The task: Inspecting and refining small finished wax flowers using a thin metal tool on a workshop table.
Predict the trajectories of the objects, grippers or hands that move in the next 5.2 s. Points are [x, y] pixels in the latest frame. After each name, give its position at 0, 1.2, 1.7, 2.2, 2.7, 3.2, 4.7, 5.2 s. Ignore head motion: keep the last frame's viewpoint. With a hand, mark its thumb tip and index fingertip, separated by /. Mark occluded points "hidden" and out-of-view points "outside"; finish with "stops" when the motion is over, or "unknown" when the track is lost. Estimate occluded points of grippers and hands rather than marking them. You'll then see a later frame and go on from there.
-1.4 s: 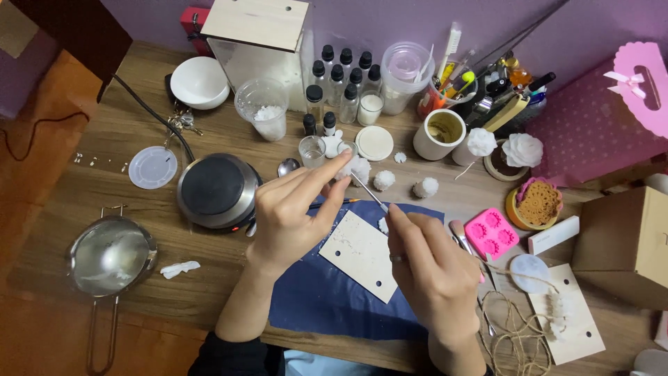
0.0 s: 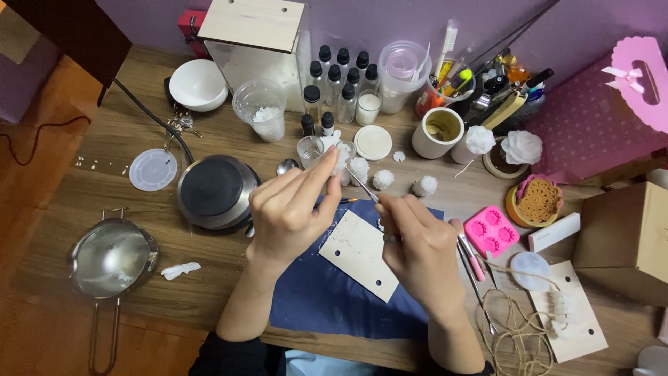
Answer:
thin metal carving tool: [376, 200] [389, 209] [388, 214] [379, 204] [381, 206] [378, 204] [253, 253] [253, 253]
white wax flower: [338, 165] [348, 178] [349, 178] [334, 172] [334, 198] [317, 197] hidden hidden
left hand: [331, 167]/[333, 150] [338, 180]/[344, 169] [345, 179]/[347, 167] [326, 173]/[335, 163] [342, 181]/[357, 189] [355, 189]/[356, 190] [417, 301]/[408, 286] [425, 296]/[412, 282]
right hand: [386, 208]/[379, 204] [414, 224]/[394, 214] [394, 216]/[387, 208] [402, 214]/[381, 196] [407, 214]/[390, 202] [406, 209]/[392, 201] [292, 240]/[257, 225] [279, 256]/[261, 222]

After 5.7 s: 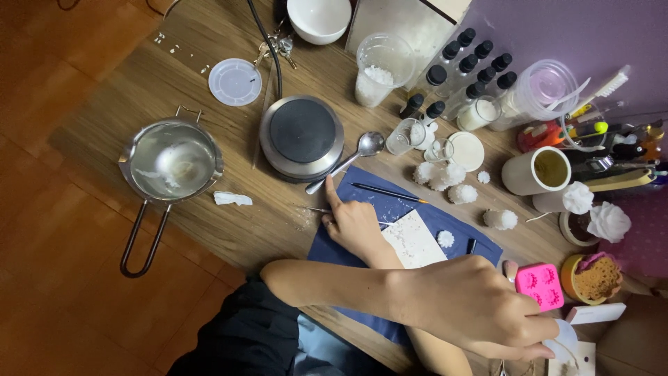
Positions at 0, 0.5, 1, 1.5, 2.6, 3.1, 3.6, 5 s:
thin metal carving tool: [327, 212] [327, 212] [327, 212] [327, 212] [327, 212] [327, 212] [327, 212] [513, 211]
left hand: [547, 345]/[519, 321] [542, 344]/[535, 312] [541, 337]/[532, 308] [537, 334]/[521, 302] [527, 324]/[512, 295] [527, 318]/[504, 296] [525, 316]/[500, 297] [505, 181]/[486, 189]
right hand: [331, 216]/[329, 177] [320, 219]/[323, 179] [328, 214]/[327, 177] [326, 217]/[329, 175] [319, 217]/[323, 177] [323, 218]/[329, 174] [322, 220]/[322, 179] [521, 216]/[510, 217]

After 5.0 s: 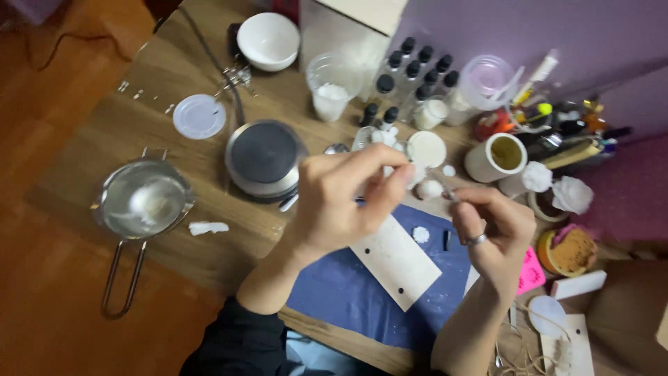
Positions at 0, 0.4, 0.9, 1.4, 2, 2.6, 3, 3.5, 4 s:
thin metal carving tool: [450, 195] [470, 216] [437, 170] [298, 177] [306, 173] stops
left hand: [409, 169]/[401, 178] [448, 192]/[443, 194] [467, 244]/[472, 247] [440, 252]/[444, 259] [440, 248]/[451, 251] [439, 248]/[444, 253] [441, 247]/[443, 253] [438, 250]/[445, 250] [440, 252]/[450, 246]
right hand: [462, 199]/[454, 202] [480, 220]/[470, 218] [444, 172]/[431, 170] [324, 204]/[307, 179] [336, 199]/[313, 175] stops

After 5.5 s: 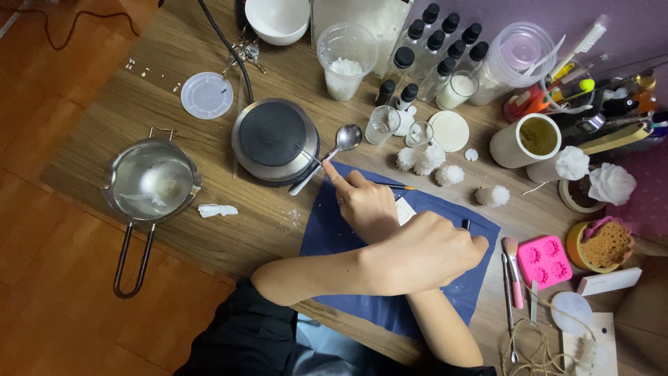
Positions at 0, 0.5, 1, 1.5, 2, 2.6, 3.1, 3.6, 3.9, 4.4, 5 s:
thin metal carving tool: [318, 161] [318, 161] [317, 161] [316, 161] [585, 152] [525, 250] [522, 249] [528, 248] [538, 255] [502, 238] [494, 231]
white wax flower: hidden hidden hidden hidden [476, 214] [469, 196] [472, 199] [489, 195] [496, 195] [475, 182] [486, 184]
left hand: [459, 249]/[467, 247] [459, 247]/[472, 243] [471, 253]/[477, 243] [457, 230]/[486, 240] [496, 235]/[517, 192] [487, 209]/[503, 184] [491, 210]/[504, 188] [491, 208]/[511, 172] [472, 213]/[486, 161] [458, 200]/[451, 152] [467, 191]/[478, 156]
right hand: [346, 188]/[324, 164] [345, 190]/[324, 163] [345, 188]/[324, 163] [345, 188]/[323, 160] [585, 170]/[585, 159] [555, 253]/[549, 250] [555, 250]/[541, 251] [557, 257]/[547, 251] [576, 256]/[555, 260] [525, 252]/[509, 243] [510, 246]/[505, 229]

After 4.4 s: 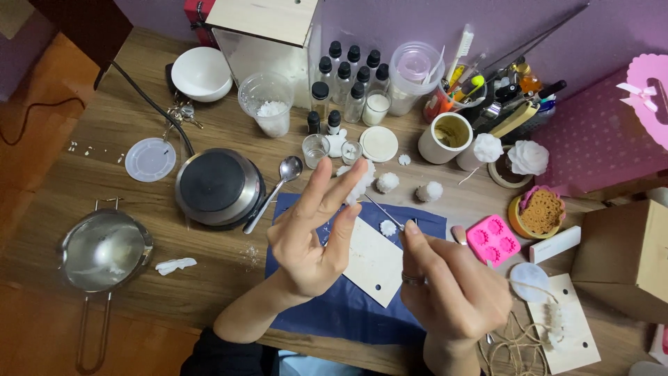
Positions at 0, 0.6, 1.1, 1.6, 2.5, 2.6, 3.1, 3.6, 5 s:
thin metal carving tool: [401, 227] [400, 223] [404, 228] [412, 239] [406, 244] [403, 242] [397, 238] [394, 226] [400, 233]
white wax flower: [358, 185] [367, 185] [368, 192] [374, 198] [370, 208] [368, 208] [365, 204] [365, 194] [372, 223]
left hand: [354, 203]/[327, 165] [360, 193]/[348, 164] [359, 208]/[367, 182] [377, 215]/[377, 190] [374, 222]/[371, 193] [373, 221]/[369, 192] [369, 218]/[364, 192] [369, 205]/[365, 184] [372, 256]/[355, 184]
right hand: [420, 234]/[408, 230] [416, 232]/[409, 219] [417, 237]/[406, 226] [431, 252]/[421, 238] [415, 245]/[411, 236] [414, 242]/[409, 236] [410, 248]/[398, 238] [400, 234]/[388, 223] [414, 241]/[395, 224]

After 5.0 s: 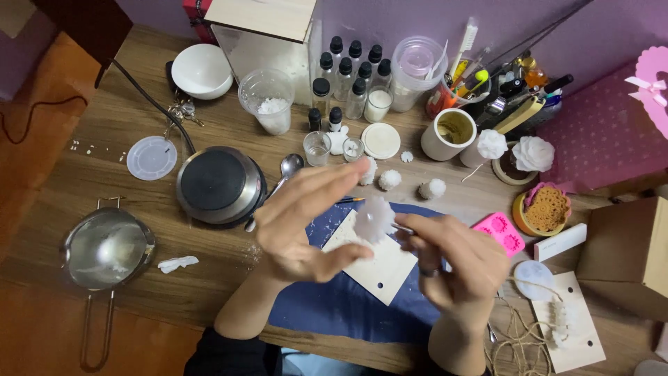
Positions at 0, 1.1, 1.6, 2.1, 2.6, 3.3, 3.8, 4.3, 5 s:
white wax flower: [374, 220] [378, 243] [378, 243] [379, 227] [384, 234] [381, 249] [379, 245] [387, 248] [387, 247]
left hand: [374, 254]/[356, 181] [391, 259]/[389, 219] [392, 261]/[390, 220] [397, 255]/[398, 206] [400, 247]/[402, 218] [395, 257]/[411, 240] [392, 249]/[405, 233] [398, 254]/[410, 239] [400, 252]/[409, 235]
right hand: [417, 238]/[398, 221] [413, 236]/[406, 235] [414, 240]/[406, 236] [413, 226]/[418, 221] [426, 217]/[415, 226] [408, 229]/[409, 248] [412, 222]/[414, 243] [411, 228]/[413, 248] [411, 224]/[408, 232]

